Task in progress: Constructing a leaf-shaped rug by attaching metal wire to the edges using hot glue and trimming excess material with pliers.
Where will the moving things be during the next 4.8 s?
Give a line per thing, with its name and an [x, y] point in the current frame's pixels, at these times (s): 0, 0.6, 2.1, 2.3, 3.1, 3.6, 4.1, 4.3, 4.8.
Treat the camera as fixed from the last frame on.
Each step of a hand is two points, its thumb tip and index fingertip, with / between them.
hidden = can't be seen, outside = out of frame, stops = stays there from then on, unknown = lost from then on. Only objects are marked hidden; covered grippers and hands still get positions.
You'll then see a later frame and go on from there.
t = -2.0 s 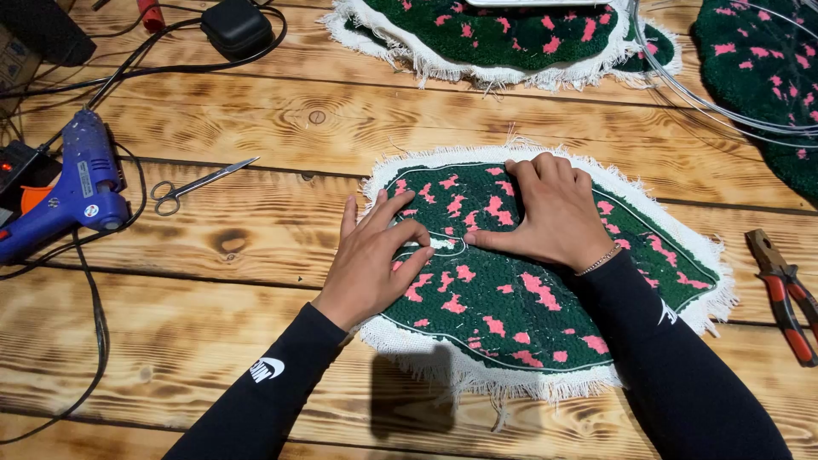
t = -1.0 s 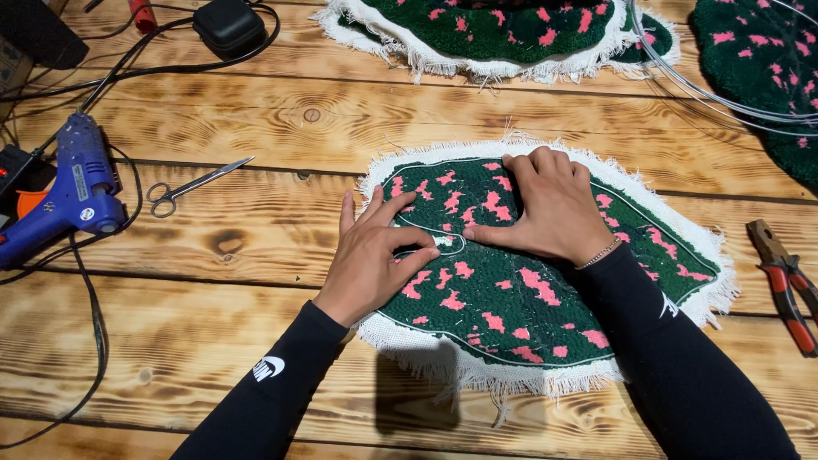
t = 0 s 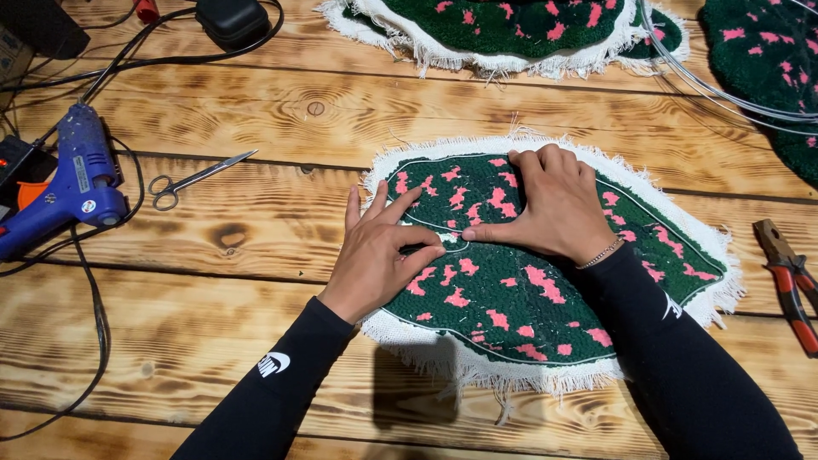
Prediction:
left hand: [442, 258]/[436, 251] [370, 218]/[373, 184] [450, 278]/[460, 214] [450, 289]/[458, 215] [437, 236]/[427, 176] [446, 243]/[429, 174] [447, 246]/[439, 183] stops
right hand: [469, 246]/[515, 160] [468, 245]/[516, 164] [467, 245]/[512, 164] [469, 245]/[514, 164] [467, 244]/[513, 163] [466, 244]/[512, 164] [471, 225]/[513, 165] [484, 189]/[514, 162] [593, 104]/[550, 129]

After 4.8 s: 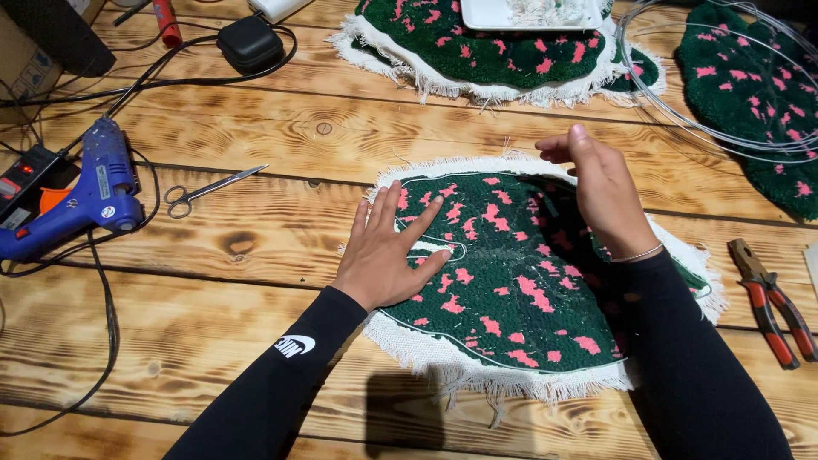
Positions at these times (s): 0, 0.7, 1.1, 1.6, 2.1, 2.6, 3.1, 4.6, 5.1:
thick coil of silver wire: hidden outside outside outside outside outside [674, 213] [588, 273] [588, 273]
red and black handled pliers: [763, 294] [763, 294] [763, 294] [763, 294] [763, 294] [763, 294] [763, 294] [769, 283] outside
left hand: [446, 256]/[439, 198] [445, 257]/[437, 198] [439, 256]/[433, 199] [440, 253]/[435, 195] [444, 252]/[435, 195] [450, 255]/[442, 199] [451, 250]/[442, 193] [451, 250]/[441, 193] [458, 250]/[440, 179]
right hand: [580, 129]/[541, 150] [719, 218]/[716, 216] outside outside outside outside [658, 271]/[673, 279] [761, 309]/[804, 298] outside

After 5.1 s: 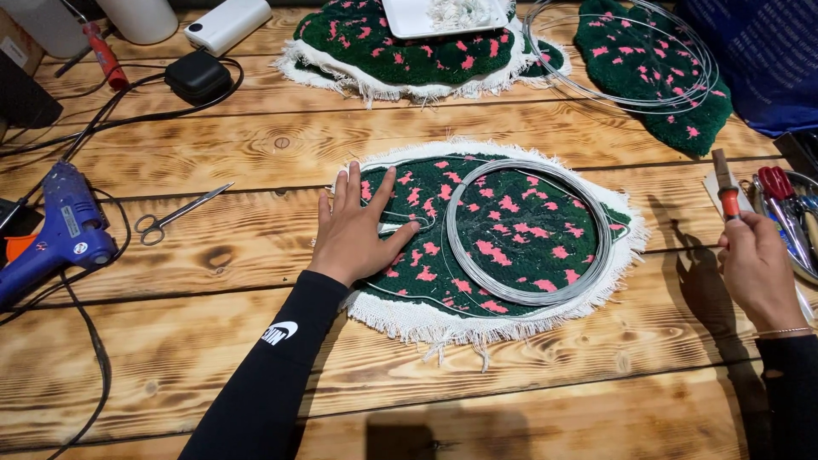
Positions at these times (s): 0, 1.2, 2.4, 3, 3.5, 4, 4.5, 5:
red and black handled pliers: [729, 199] [660, 269] [676, 286] [684, 308] [633, 310] [641, 302] [630, 310] [623, 310]
left hand: [418, 228]/[392, 168] [590, 291]/[579, 268] [617, 308]/[602, 290] [613, 293]/[617, 281] [611, 287]/[612, 279] [608, 288]/[609, 280] [595, 296]/[638, 259] [580, 299]/[626, 263]
right hand: [728, 224]/[738, 226] [657, 287]/[630, 299] [627, 311]/[632, 298] [690, 322]/[642, 322] [640, 335]/[617, 336] [636, 330]/[630, 345] [625, 332]/[645, 353] [611, 337]/[631, 339]

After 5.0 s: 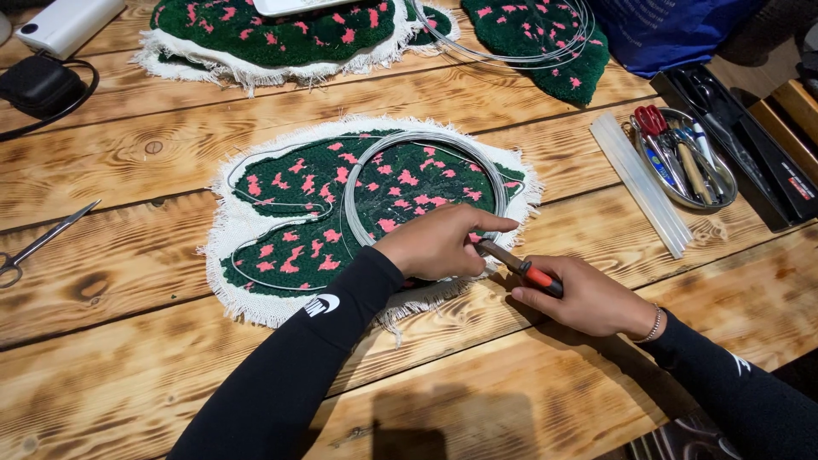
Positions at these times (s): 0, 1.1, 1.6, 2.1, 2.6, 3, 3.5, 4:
thick coil of silver wire: [426, 202] [426, 202] [426, 202] [424, 204] [437, 196] [459, 195] [459, 197] [479, 186]
red and black handled pliers: [524, 268] [568, 258] [580, 271] stops
left hand: [478, 264]/[515, 224] [414, 197]/[407, 176] [291, 186]/[288, 184] [299, 206]/[296, 197] [304, 209]/[299, 203] stops
right hand: [514, 295]/[533, 294] [551, 267]/[560, 228] [432, 283]/[434, 243] [384, 275]/[402, 254] [391, 256]/[425, 256] [445, 263]/[478, 257] [409, 251]/[438, 230] [463, 242]/[460, 229]

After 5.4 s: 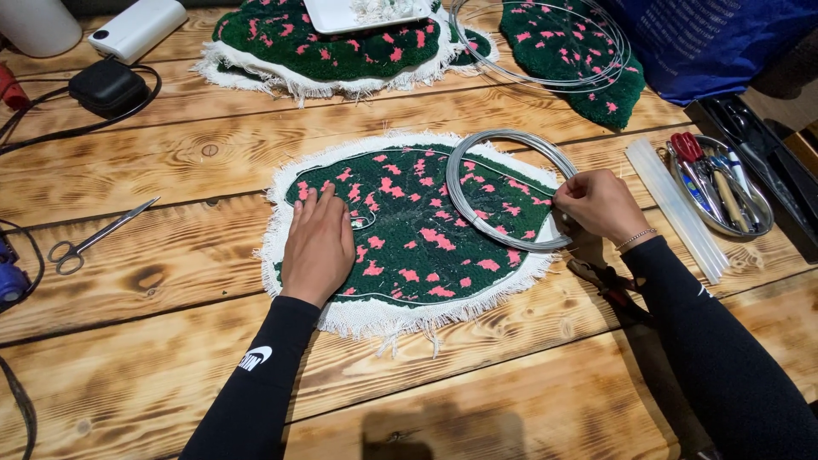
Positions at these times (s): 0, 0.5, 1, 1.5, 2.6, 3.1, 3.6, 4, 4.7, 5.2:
left hand: [347, 214]/[342, 209] [346, 214]/[342, 210] [346, 214]/[343, 209] [346, 214]/[343, 211] [328, 213]/[314, 189] [324, 208]/[303, 190] [320, 205]/[289, 182] [324, 205]/[286, 188] [327, 209]/[295, 192] [337, 213]/[291, 191]
right hand: [558, 197]/[566, 205] [557, 189]/[564, 192] [553, 186]/[560, 191] [523, 156]/[536, 152] [368, 176]/[365, 173] [368, 186]/[361, 189] [358, 211]/[350, 204] [360, 209]/[353, 205] [387, 143]/[381, 137] [390, 157]/[395, 138]

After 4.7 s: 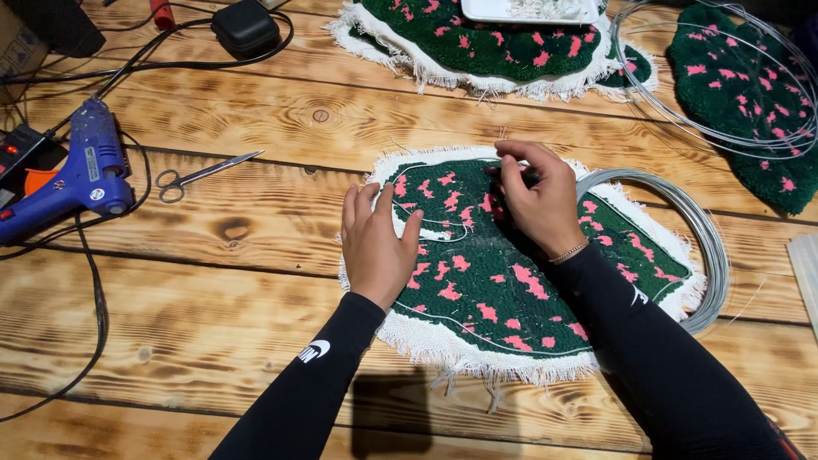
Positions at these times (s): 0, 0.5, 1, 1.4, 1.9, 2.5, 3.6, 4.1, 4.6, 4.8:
right hand: [503, 162]/[497, 153] [498, 175]/[509, 154] [498, 176]/[508, 156] [497, 177]/[511, 158] [497, 174]/[511, 159] [492, 172]/[514, 158] [465, 199]/[507, 166] [464, 198]/[507, 166] [463, 198]/[498, 155] [452, 236]/[469, 158]

